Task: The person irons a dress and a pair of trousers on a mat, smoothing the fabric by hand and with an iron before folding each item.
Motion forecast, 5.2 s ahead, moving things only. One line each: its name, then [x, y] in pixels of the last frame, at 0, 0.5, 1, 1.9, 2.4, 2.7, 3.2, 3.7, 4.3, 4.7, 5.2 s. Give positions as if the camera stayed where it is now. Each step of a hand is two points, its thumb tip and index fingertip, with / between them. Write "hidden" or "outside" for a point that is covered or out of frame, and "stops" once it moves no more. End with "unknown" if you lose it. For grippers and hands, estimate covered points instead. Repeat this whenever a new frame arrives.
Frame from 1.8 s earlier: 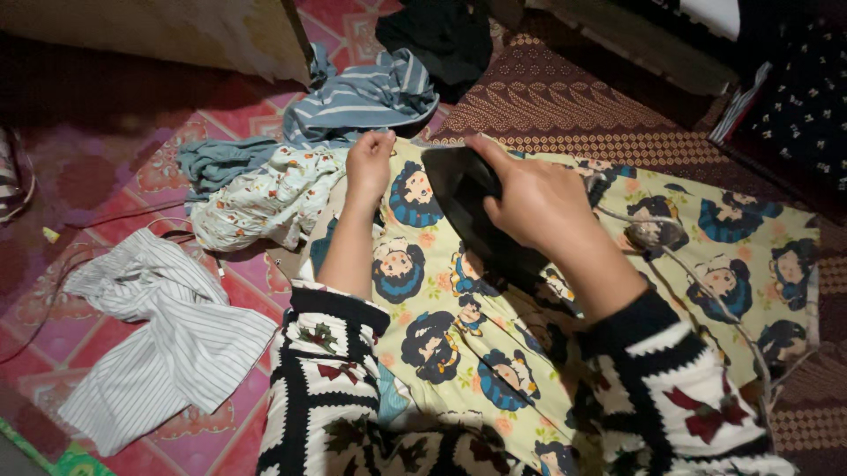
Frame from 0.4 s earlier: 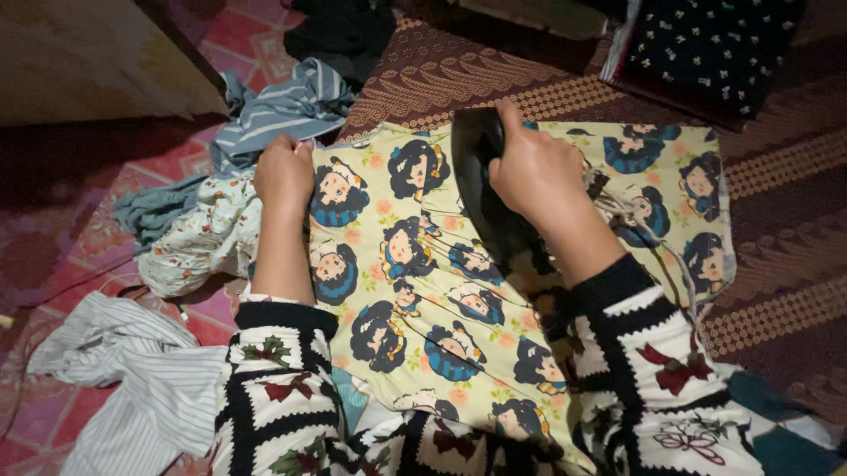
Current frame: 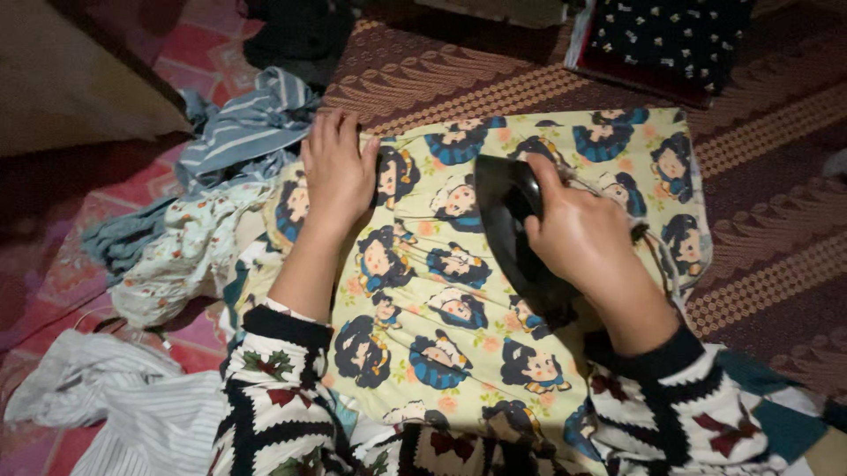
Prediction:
black clothes iron: [519, 231] [561, 214] [625, 177] [598, 154] [632, 177] [597, 238] [612, 267] [585, 274] [568, 267] [616, 245] [614, 168]
left hand: [371, 142]/[347, 114] [378, 146]/[348, 111] [377, 143]/[348, 110] [376, 147]/[348, 113] [375, 142]/[346, 110] [369, 141]/[339, 107] [364, 136]/[331, 104] stops
right hand: [535, 218]/[536, 155] [572, 201]/[583, 139] [635, 169]/[657, 106] [599, 145]/[566, 94] [634, 176]/[601, 124] [613, 234]/[565, 191] [644, 269]/[599, 233] [606, 267]/[561, 237] [589, 268]/[551, 226] [639, 247]/[612, 199] [643, 154]/[654, 109]

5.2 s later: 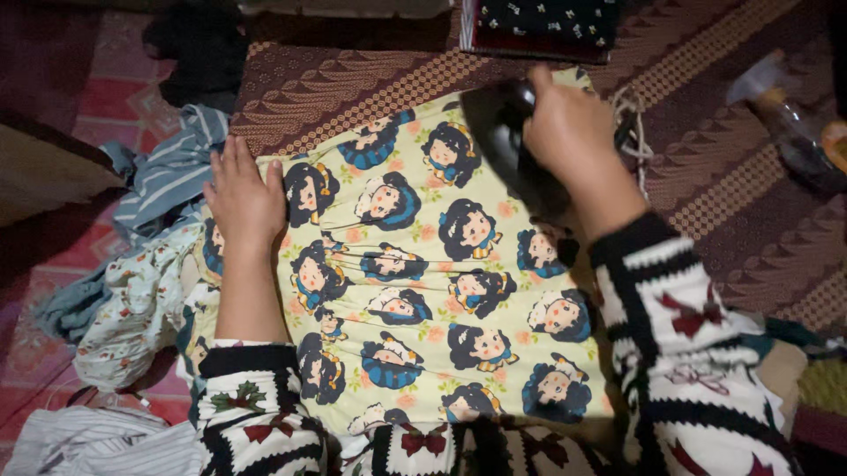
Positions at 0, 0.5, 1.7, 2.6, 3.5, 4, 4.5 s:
black clothes iron: [513, 143] [621, 144] [727, 144] stops
yellow cartoon-print dress: [423, 267] [423, 267] [415, 254] [450, 232] [441, 208] [439, 203] [439, 177]
left hand: [276, 164]/[236, 138] [274, 162]/[236, 136] [204, 163]/[199, 169] [212, 174]/[215, 159] [188, 57]/[194, 78] [225, 91]/[202, 78] [288, 228]/[289, 213]
right hand: [543, 124]/[542, 79] [645, 123]/[665, 83] [590, 71]/[590, 57] [666, 208]/[649, 187] [613, 85]/[611, 79] [595, 120]/[601, 94] [592, 324]/[579, 295]

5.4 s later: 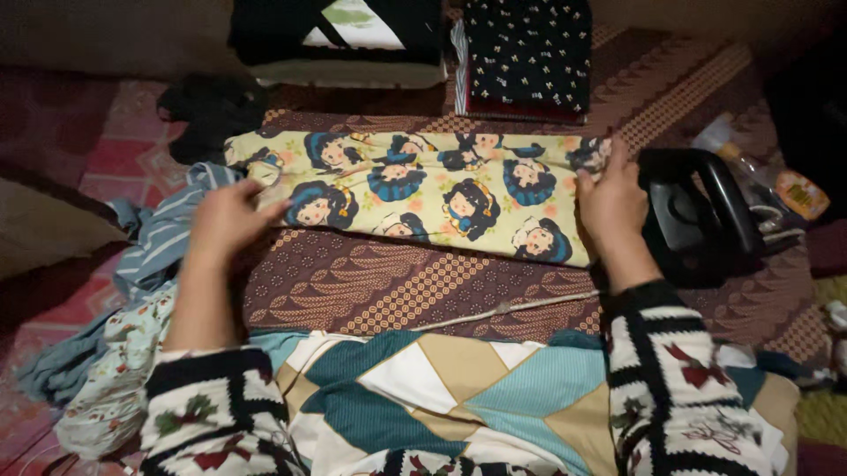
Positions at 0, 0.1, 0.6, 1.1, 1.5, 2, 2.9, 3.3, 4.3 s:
left hand: [284, 203]/[259, 192] [263, 216]/[246, 201] [213, 209]/[214, 209] [313, 175]/[303, 171] [314, 178]/[302, 179] [308, 174]/[298, 176] [407, 222]/[400, 180] [240, 183]/[233, 180] [223, 120]/[274, 131]
right hand: [585, 176]/[621, 138] [588, 199]/[627, 160] [605, 258]/[616, 228] [607, 163]/[621, 153] [610, 156]/[618, 160] [629, 150]/[629, 158] [435, 234]/[446, 196] [542, 183]/[572, 150] [336, 173]/[351, 135]

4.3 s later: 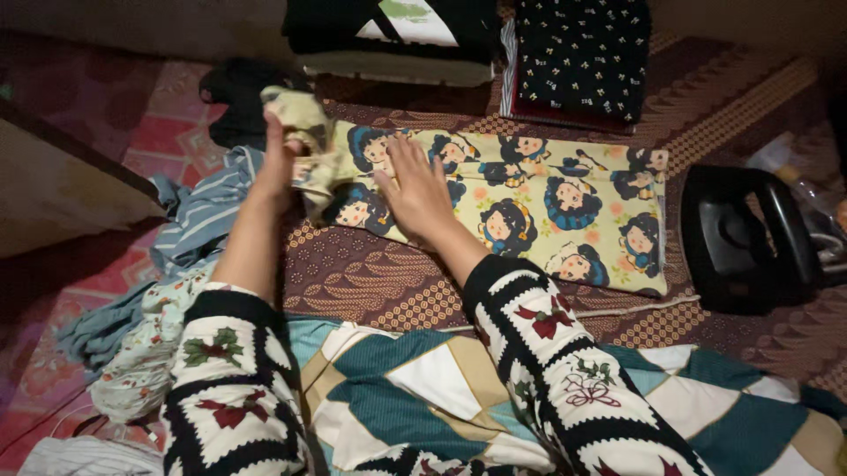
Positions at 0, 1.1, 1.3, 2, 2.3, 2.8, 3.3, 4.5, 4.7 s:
yellow cartoon-print dress: [483, 198] [514, 166] [521, 191] [528, 200] [534, 194] [543, 197] [544, 191] [519, 203] [536, 199]
left hand: [275, 115]/[320, 129] [487, 188]/[498, 157] [566, 247]/[573, 206] [486, 114]/[479, 128] [490, 116]/[479, 127] [501, 160]/[492, 134] [516, 233]/[511, 166] [489, 171]/[478, 140] [551, 177]/[554, 150]
right hand: [376, 173]/[394, 137] [533, 95]/[532, 73] [578, 136]/[578, 117] [567, 132]/[581, 135] [601, 131]/[598, 134] [568, 253]/[574, 206] [538, 204]/[543, 180] [539, 164]/[535, 150] [598, 163]/[564, 166]

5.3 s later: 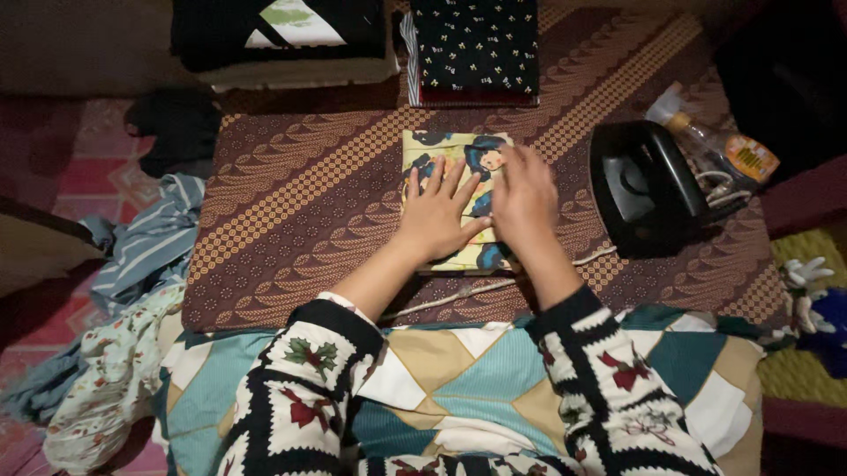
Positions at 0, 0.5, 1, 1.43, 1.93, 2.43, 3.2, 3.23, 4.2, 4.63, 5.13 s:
black clothes iron: [646, 182] [646, 182] [646, 182] [646, 182] [649, 185] [696, 125] [768, 184] [761, 186] hidden hidden hidden
yellow cartoon-print dress: [461, 198] [463, 209] [502, 48] [475, 23] [486, 40] stops
blue garment with white stripes: [148, 241] [148, 241] [148, 241] [148, 241] [148, 241] [148, 241] [148, 241] [148, 241] [148, 241] [112, 252] [119, 261]
left hand: [485, 219]/[475, 174] [417, 208]/[388, 173] [449, 56]/[438, 33] [435, 28]/[416, 22] [445, 160]/[440, 128] [506, 272]/[511, 235] [572, 364]/[587, 361] [572, 365]/[587, 363] [119, 229]/[124, 229] [156, 284]/[132, 275] [88, 325]/[97, 316]
right hand: [501, 186]/[510, 151] [511, 202]/[524, 206] [548, 51]/[550, 37] [523, 9]/[535, 4] [634, 117]/[677, 92] [703, 148]/[747, 134] [719, 201]/[783, 211] [710, 205]/[774, 215] unknown

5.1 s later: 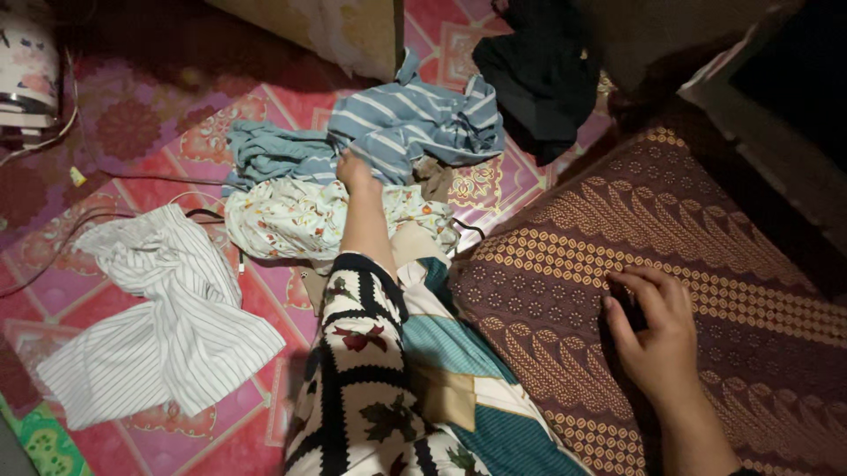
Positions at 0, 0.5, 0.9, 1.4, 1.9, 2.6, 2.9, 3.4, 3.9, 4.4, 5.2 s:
tan paw-print trousers: [431, 177] [445, 188] [472, 162] [654, 259] outside [832, 433] outside [632, 443] [613, 463] [645, 437] [610, 467]
blue garment with white stripes: [413, 126] [426, 149] stops
left hand: [346, 148]/[355, 144] [453, 173]/[434, 173] [454, 116]/[451, 119] unknown
right hand: [608, 301]/[615, 276] [612, 309]/[620, 285] [623, 328]/[632, 306] [773, 387]/outside outside outside outside outside outside outside outside

